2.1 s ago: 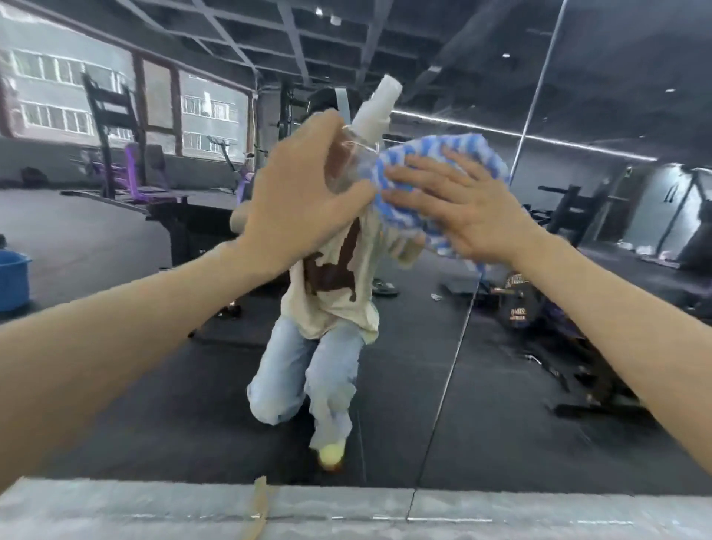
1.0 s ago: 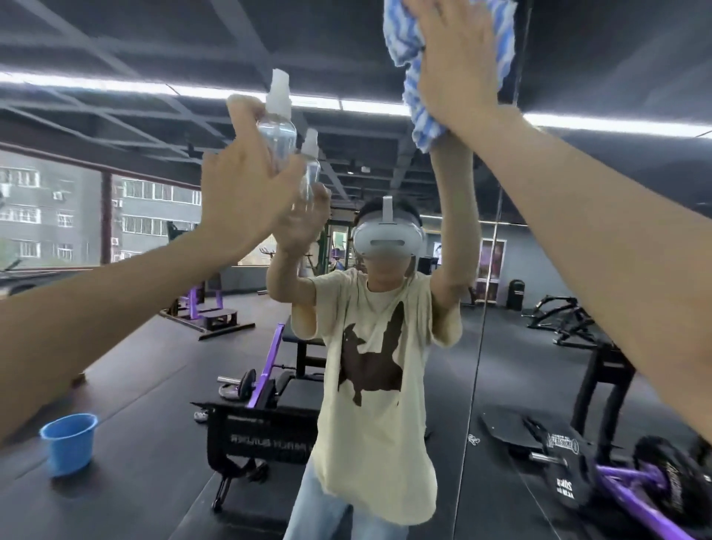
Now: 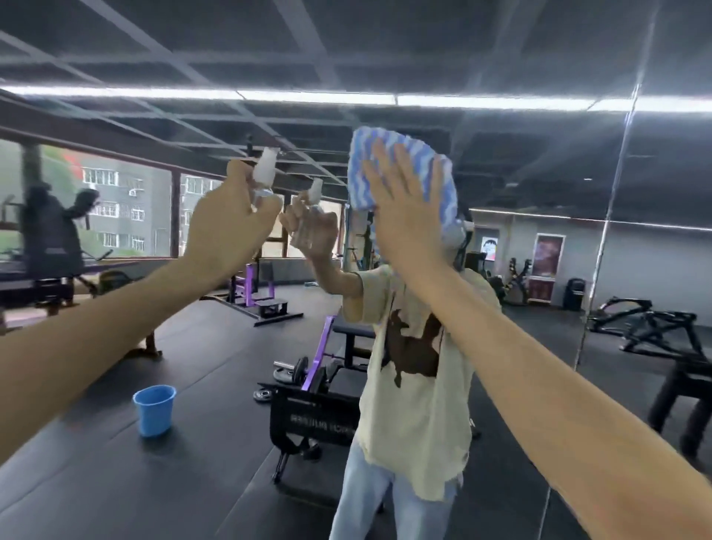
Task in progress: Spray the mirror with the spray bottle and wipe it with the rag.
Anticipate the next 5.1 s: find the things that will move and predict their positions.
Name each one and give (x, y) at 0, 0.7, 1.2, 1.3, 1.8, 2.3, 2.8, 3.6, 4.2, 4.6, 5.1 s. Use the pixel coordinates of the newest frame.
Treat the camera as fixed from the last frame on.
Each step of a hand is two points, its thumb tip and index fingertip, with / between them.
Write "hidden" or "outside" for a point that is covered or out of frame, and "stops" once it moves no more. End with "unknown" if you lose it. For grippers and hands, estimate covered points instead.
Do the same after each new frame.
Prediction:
small clear spray bottle: (259, 191) (172, 234) (179, 181) (205, 144) (251, 28) (328, 47) (399, 104) (246, 115) outside outside outside
blue and white striped rag: (400, 184) (257, 370) (268, 241) (318, 120) (476, 10) (482, 132) (521, 158) (386, 64) (147, 65) (36, 48) outside
left hand: (271, 189)/(254, 174) (188, 239)/(183, 186) (195, 182)/(188, 132) (224, 145)/(217, 89) (271, 26)/outside (347, 43)/outside (418, 105)/(415, 56) (261, 114)/(254, 74) outside outside outside
right hand: (394, 205)/(370, 161) (261, 377)/(227, 384) (258, 258)/(225, 246) (307, 137)/(265, 92) (442, 5)/outside (466, 169)/(438, 109) (509, 187)/(478, 144) (351, 62)/(357, 6) (120, 74)/(110, 24) outside outside

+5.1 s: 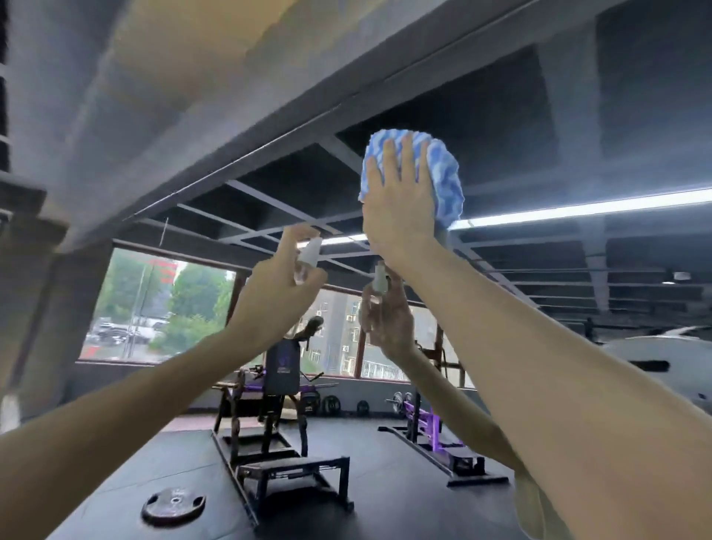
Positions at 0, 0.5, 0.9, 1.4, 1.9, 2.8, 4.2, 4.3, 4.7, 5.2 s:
small clear spray bottle: (305, 266) (226, 290) (141, 283) (91, 282) (112, 278) (119, 274) (109, 271) (110, 270) (99, 270) (101, 260)
blue and white striped rag: (411, 180) (309, 229) (240, 251) (190, 269) (169, 257) (164, 241) (139, 265) (130, 283) (128, 266) (131, 244)
left hand: (318, 268)/(319, 232) (235, 290)/(236, 266) (150, 283)/(152, 261) (97, 282)/(100, 266) (117, 285)/(119, 264) (120, 280)/(123, 265) (111, 273)/(111, 262) (111, 273)/(112, 263) (101, 274)/(101, 263) (104, 264)/(100, 253)
right hand: (363, 189)/(372, 143) (272, 240)/(277, 201) (209, 258)/(213, 227) (163, 273)/(170, 250) (147, 261)/(149, 242) (154, 245)/(152, 228) (135, 267)/(134, 252) (124, 289)/(120, 278) (127, 270)/(124, 257) (129, 252)/(124, 241)

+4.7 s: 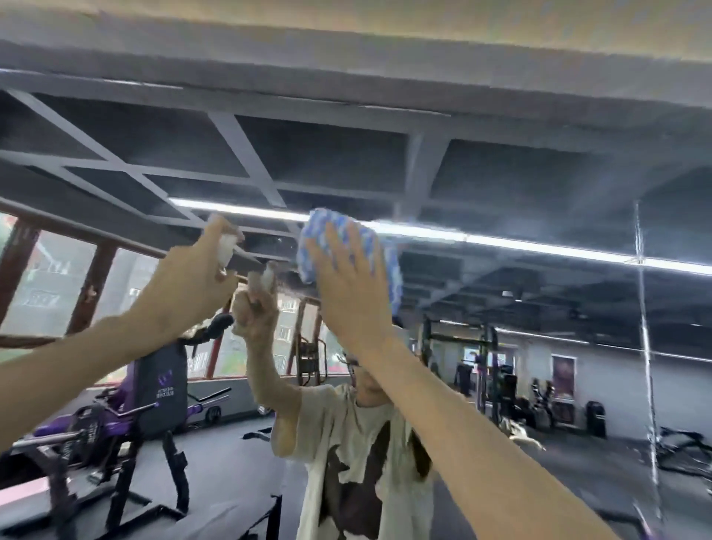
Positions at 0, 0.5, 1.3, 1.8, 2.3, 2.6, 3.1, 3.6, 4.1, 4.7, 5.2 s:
small clear spray bottle: (222, 258) (215, 217) (290, 221) (402, 249) (521, 285) (615, 279) outside (640, 284) (492, 260) (421, 268) (540, 268)
blue and white striped rag: (349, 263) (290, 186) (552, 216) (526, 264) (542, 287) (517, 240) (596, 272) (467, 268) (294, 243) (304, 282) (384, 252)
left hand: (230, 271)/(239, 234) (220, 233)/(223, 193) (303, 233)/(299, 199) (439, 210)/(416, 213) (542, 232)/(534, 244) (550, 231)/(528, 201) (652, 278)/(638, 230) (500, 264)/(497, 245) (325, 231)/(344, 200) (336, 294)/(360, 267) (428, 250)/(436, 215)
right hand: (342, 275)/(321, 230) (271, 206)/(249, 168) (501, 196)/(501, 162) (508, 237)/(503, 215) (509, 278)/(512, 306) (633, 257)/(616, 283) outside/(704, 307) (613, 260)/(622, 267) (477, 231)/(480, 236) (408, 231)/(411, 255) (538, 222)/(519, 247)

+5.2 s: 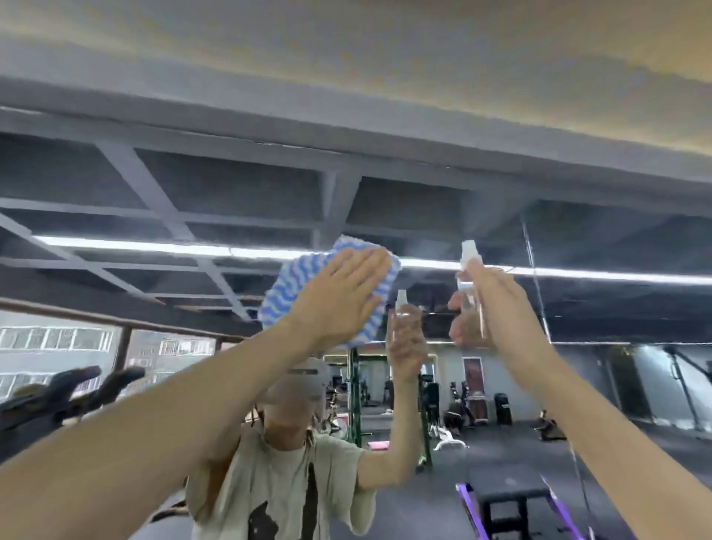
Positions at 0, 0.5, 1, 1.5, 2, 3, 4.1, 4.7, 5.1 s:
small clear spray bottle: (474, 295) (582, 281) (592, 294) (614, 312) (652, 380) (657, 534) outside outside outside
blue and white striped rag: (329, 289) (441, 266) (304, 229) (491, 305) (495, 320) (479, 473) outside (515, 461) (434, 475)
left hand: (373, 284)/(374, 250) (483, 251)/(468, 214) (326, 201)/(292, 182) (541, 315)/(536, 282) (539, 328)/(533, 294) (518, 476)/(512, 424) outside/(495, 510) (559, 466)/(549, 416) (475, 479)/(480, 430)
right hand: (468, 256)/(454, 278) (584, 240)/(558, 260) (586, 263)/(574, 280) (616, 284)/(598, 299) (646, 343)/(633, 362) (645, 495)/(636, 514) outside outside outside

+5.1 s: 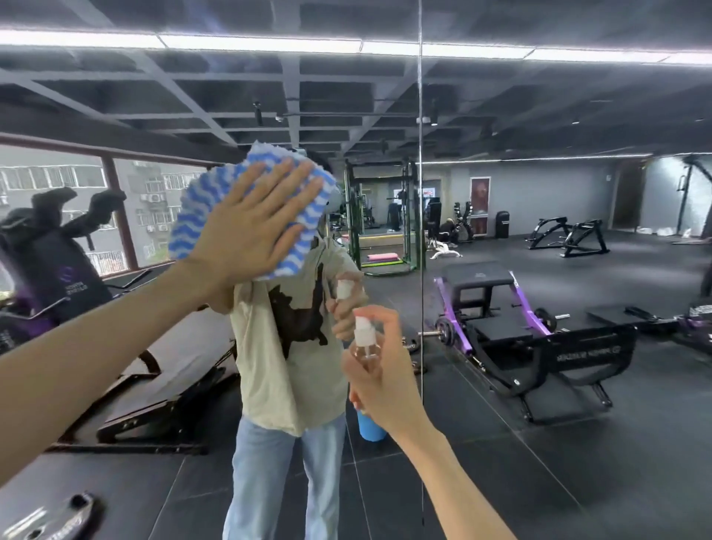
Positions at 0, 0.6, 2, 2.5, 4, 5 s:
small clear spray bottle: (366, 359) (419, 360) (494, 297) (448, 159) outside outside
blue and white striped rag: (254, 212) (270, 214) (339, 342) (327, 200) outside outside
left hand: (300, 216)/(312, 171) (319, 213)/(324, 166) (366, 373)/(398, 346) (367, 219)/(388, 178) outside outside
right hand: (351, 352)/(351, 317) (398, 344)/(424, 311) (479, 283)/(491, 263) (432, 143)/(445, 125) outside outside

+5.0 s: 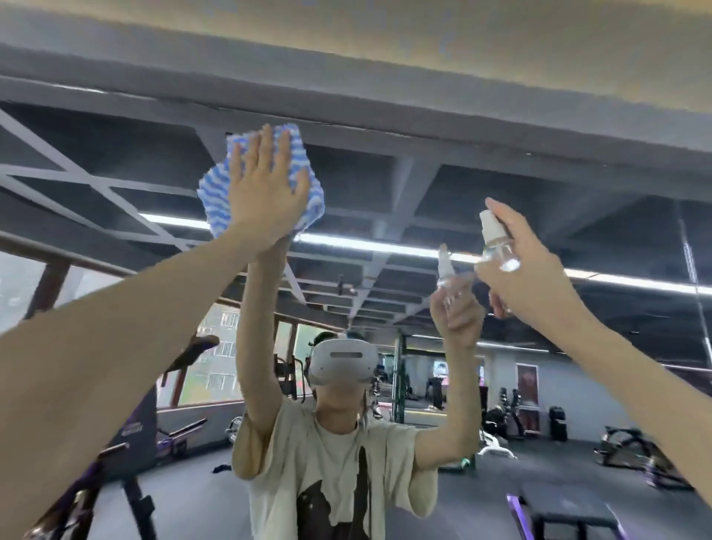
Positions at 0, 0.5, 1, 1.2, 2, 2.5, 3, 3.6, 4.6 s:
small clear spray bottle: (501, 252) (396, 330) (499, 285) (547, 285) (699, 297) outside (597, 311) (547, 321) outside
blue and white striped rag: (261, 187) (230, 210) (331, 247) (357, 246) (535, 261) (587, 248) (259, 227) (227, 286) (667, 340)
left hand: (301, 169)/(281, 130) (275, 197)/(259, 153) (387, 253)/(391, 209) (407, 238)/(395, 192) (586, 261)/(581, 216) (646, 248)/(635, 203) (297, 206)/(265, 172) (259, 258)/(232, 222) outside
right hand: (478, 263)/(482, 197) (370, 332)/(373, 278) (478, 292)/(481, 229) (524, 290)/(530, 228) (672, 300)/(677, 243) outside (572, 307)/(583, 258) (525, 327)/(528, 268) outside

